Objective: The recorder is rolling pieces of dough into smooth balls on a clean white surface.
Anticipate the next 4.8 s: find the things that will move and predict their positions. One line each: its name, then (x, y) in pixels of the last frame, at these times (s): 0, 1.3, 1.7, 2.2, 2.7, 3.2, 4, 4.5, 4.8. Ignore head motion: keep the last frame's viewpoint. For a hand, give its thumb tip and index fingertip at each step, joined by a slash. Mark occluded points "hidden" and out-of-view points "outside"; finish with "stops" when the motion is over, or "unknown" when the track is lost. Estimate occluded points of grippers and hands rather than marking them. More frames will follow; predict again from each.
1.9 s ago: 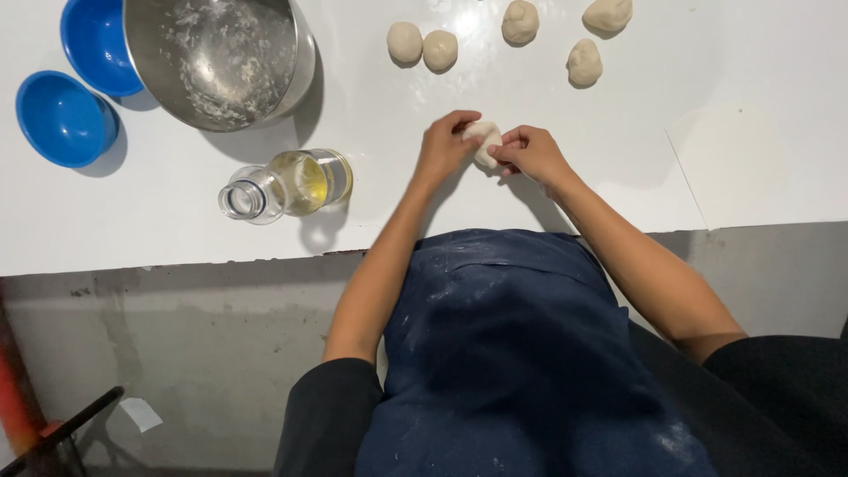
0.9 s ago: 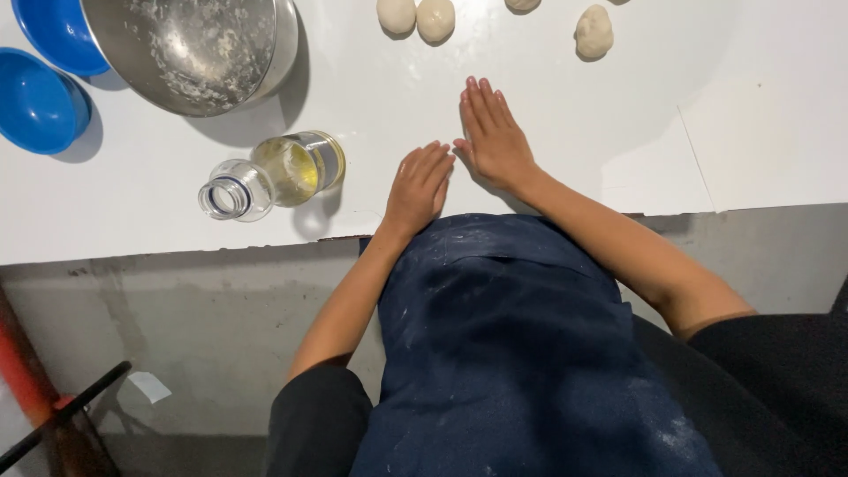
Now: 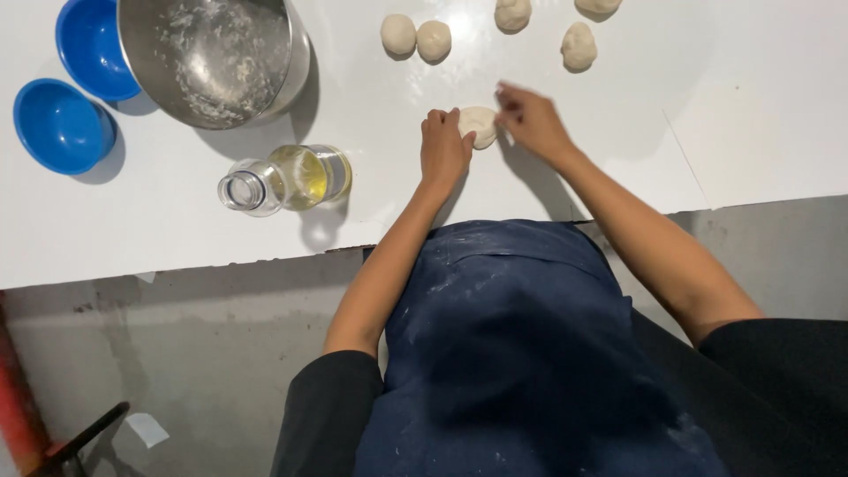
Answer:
smooth dough ball: (477, 127) (487, 152) (490, 142) (494, 129) (495, 143) (494, 144) (477, 156) (474, 130) (469, 128)
left hand: (472, 136)/(455, 111) (459, 181)/(485, 160) (423, 186)/(433, 155) (475, 145)/(460, 121) (492, 145)/(482, 121) (488, 157)/(493, 126) (447, 167)/(441, 145) (454, 138)/(454, 122) (462, 138)/(453, 120)
right hand: (502, 113)/(499, 86) (488, 146)/(491, 110) (459, 143)/(459, 102) (532, 72)/(536, 47) (502, 151)/(506, 140) (498, 114)/(489, 89) (461, 191)/(473, 133) (483, 103)/(482, 63) (491, 155)/(481, 115)

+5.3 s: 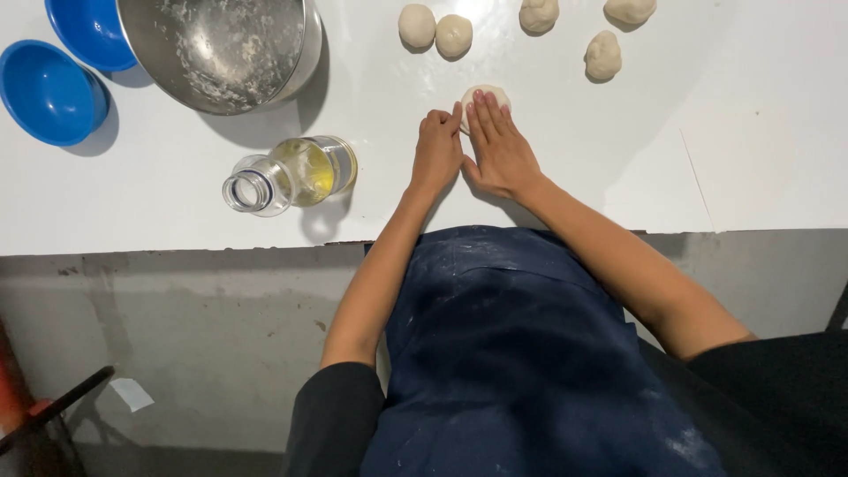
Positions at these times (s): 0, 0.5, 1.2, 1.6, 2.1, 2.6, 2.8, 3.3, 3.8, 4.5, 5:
smooth dough ball: (485, 107) (481, 107) (489, 115) (498, 121) (489, 141) (483, 105) (484, 124) (491, 130) (507, 124) (502, 123) (497, 139)
left hand: (454, 127)/(462, 102) (462, 101)/(456, 89) (487, 123)/(481, 96) (493, 128)/(488, 106) (470, 163)/(482, 140) (471, 145)/(480, 101) (469, 149)/(480, 105) (472, 152)/(487, 111) (497, 132)/(502, 95) (498, 131)/(496, 112) (485, 149)/(496, 129)
right hand: (464, 156)/(473, 103) (522, 118)/(512, 75) (493, 128)/(504, 94) (502, 127)/(501, 103) (498, 181)/(493, 146) (485, 146)/(491, 92) (491, 143)/(490, 90) (504, 151)/(493, 112) (518, 143)/(528, 112) (504, 117)/(503, 96) (498, 177)/(500, 140)

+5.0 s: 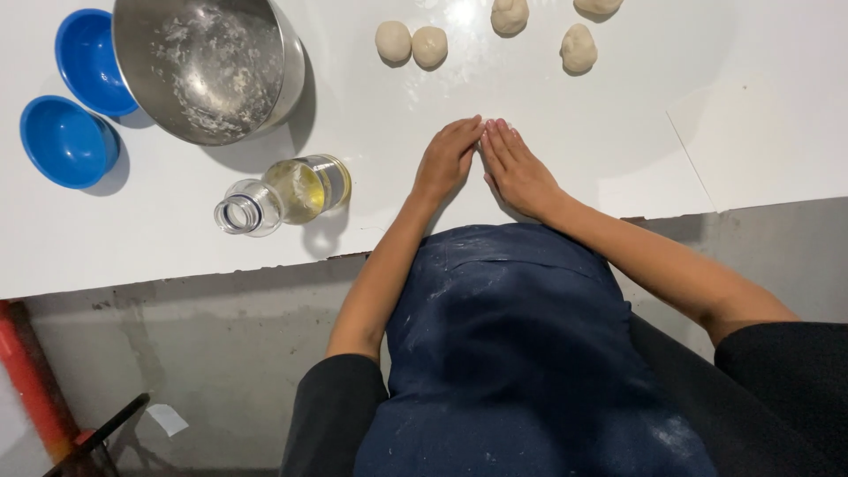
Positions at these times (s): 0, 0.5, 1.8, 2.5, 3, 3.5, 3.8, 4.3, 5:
smooth dough ball: (482, 135) (489, 111) (460, 135) (473, 126) (476, 147) (483, 165) (474, 162) (476, 161) (491, 152)
left hand: (472, 146)/(481, 125) (470, 148)/(475, 109) (461, 145)/(454, 120) (460, 143)/(456, 116) (478, 163)/(474, 141) (476, 185)/(482, 165) (470, 176)/(463, 145) (471, 180)/(459, 145) (412, 219)/(411, 215)
right hand: (488, 173)/(486, 136) (475, 169)/(485, 114) (478, 147)/(463, 125) (457, 191)/(464, 136) (495, 159)/(483, 136) (505, 182)/(494, 167) (479, 168)/(484, 139) (503, 162)/(494, 139) (461, 152)/(457, 128)

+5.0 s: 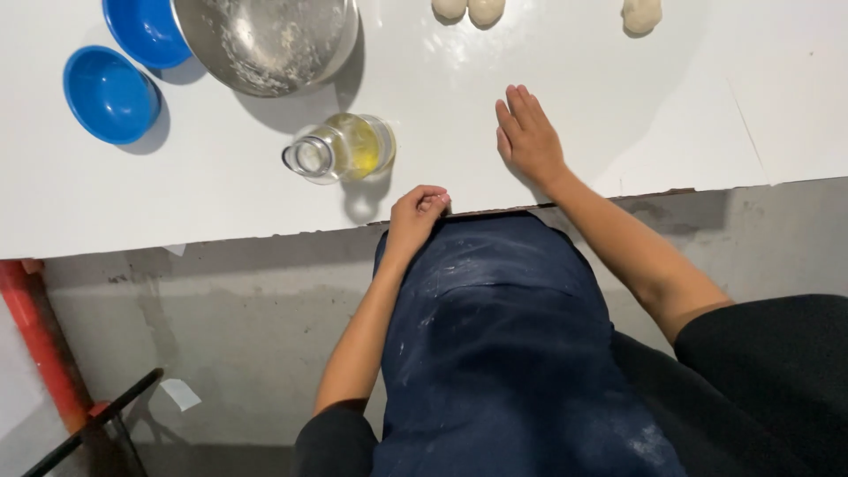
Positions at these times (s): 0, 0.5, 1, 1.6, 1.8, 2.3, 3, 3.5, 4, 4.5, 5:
smooth dough ball: (533, 129) (544, 123) hidden hidden hidden (506, 149) (505, 151) (505, 152) (507, 150) stops
left hand: (447, 196)/(445, 192) (430, 191)/(429, 191) (436, 194)/(437, 193) (446, 198)/(450, 197) (445, 198)/(448, 198) (479, 186)/(467, 161) (444, 189)/(435, 170) (481, 169)/(476, 152) (508, 169)/(501, 137) (486, 163)/(490, 141) (515, 184)/(507, 141)
right hand: (500, 129)/(498, 103) (526, 133)/(530, 112) (499, 135)/(497, 121) (486, 172)/(480, 160) (477, 169)/(473, 157) (510, 180)/(504, 125) (482, 184)/(474, 162) (544, 144)/(538, 123) (530, 156)/(524, 149) (527, 151)/(518, 143) (526, 143)/(519, 132)

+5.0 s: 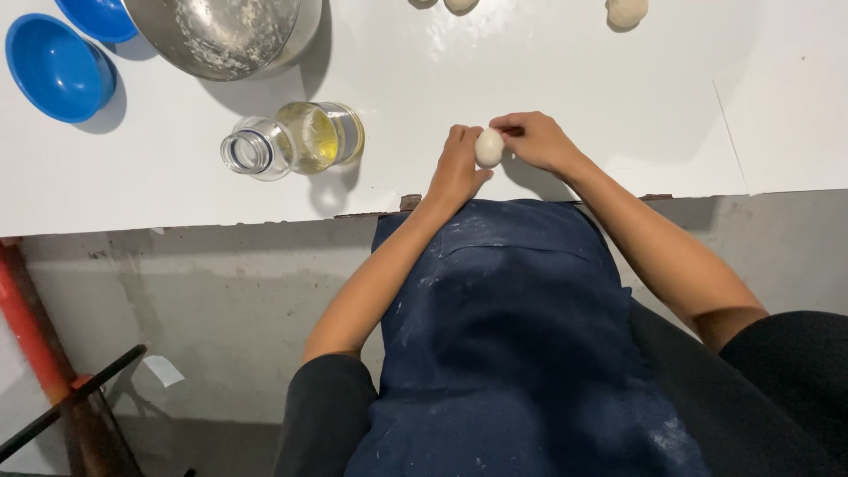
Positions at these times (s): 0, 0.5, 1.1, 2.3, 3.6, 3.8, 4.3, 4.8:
smooth dough ball: (489, 147) (502, 143) (516, 126) (516, 106) outside outside outside outside
left hand: (492, 178)/(484, 133) (502, 167)/(496, 123) (527, 174)/(517, 99) (521, 140)/(508, 83) (448, 2)/outside outside outside (413, 47)/(421, 5)
right hand: (503, 136)/(497, 124) (516, 124)/(500, 130) (567, 94)/(519, 110) (549, 91)/(520, 91) (549, 145)/(544, 146) (553, 147)/(546, 149) (539, 133)/(534, 132) (527, 117)/(523, 116)

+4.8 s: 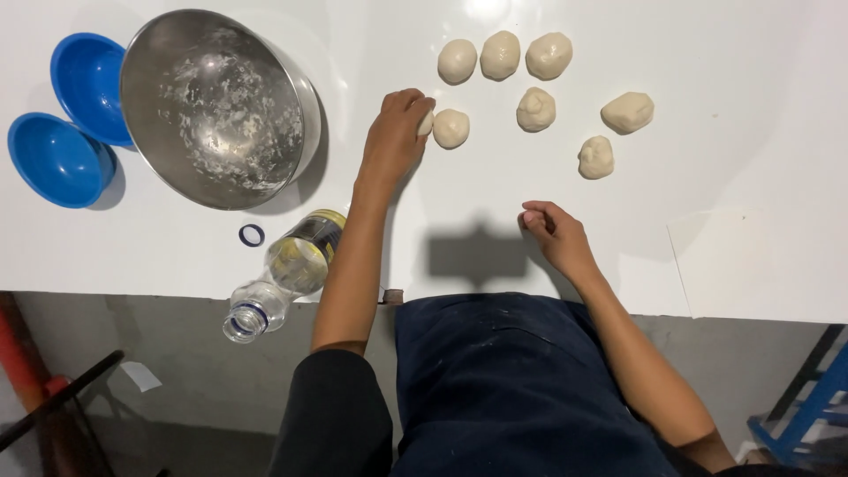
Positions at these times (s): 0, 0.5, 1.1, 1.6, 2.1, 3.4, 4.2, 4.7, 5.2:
small round dough ball: (424, 121) (395, 99) (412, 69) (411, 86) (411, 86) (411, 86) hidden hidden hidden
oval dough piece: (500, 54) (500, 54) (500, 54) (482, 81) (508, 144) (503, 242) (477, 231) (489, 220) (490, 227)
left hand: (423, 137)/(434, 102) (411, 106)/(390, 78) (431, 97)/(409, 32) (411, 175)/(382, 141) (448, 176)/(443, 151) (507, 223)/(498, 207) (439, 231)/(442, 224) (487, 200)/(487, 163) (483, 209)/(486, 193)
right hand: (526, 217)/(523, 209) (524, 218)/(520, 212) (526, 165)/(534, 143) (481, 96)/(480, 62) (529, 138)/(529, 101) (516, 241)/(521, 218) (459, 244)/(477, 192) (508, 205)/(503, 172) (503, 208)/(499, 189)

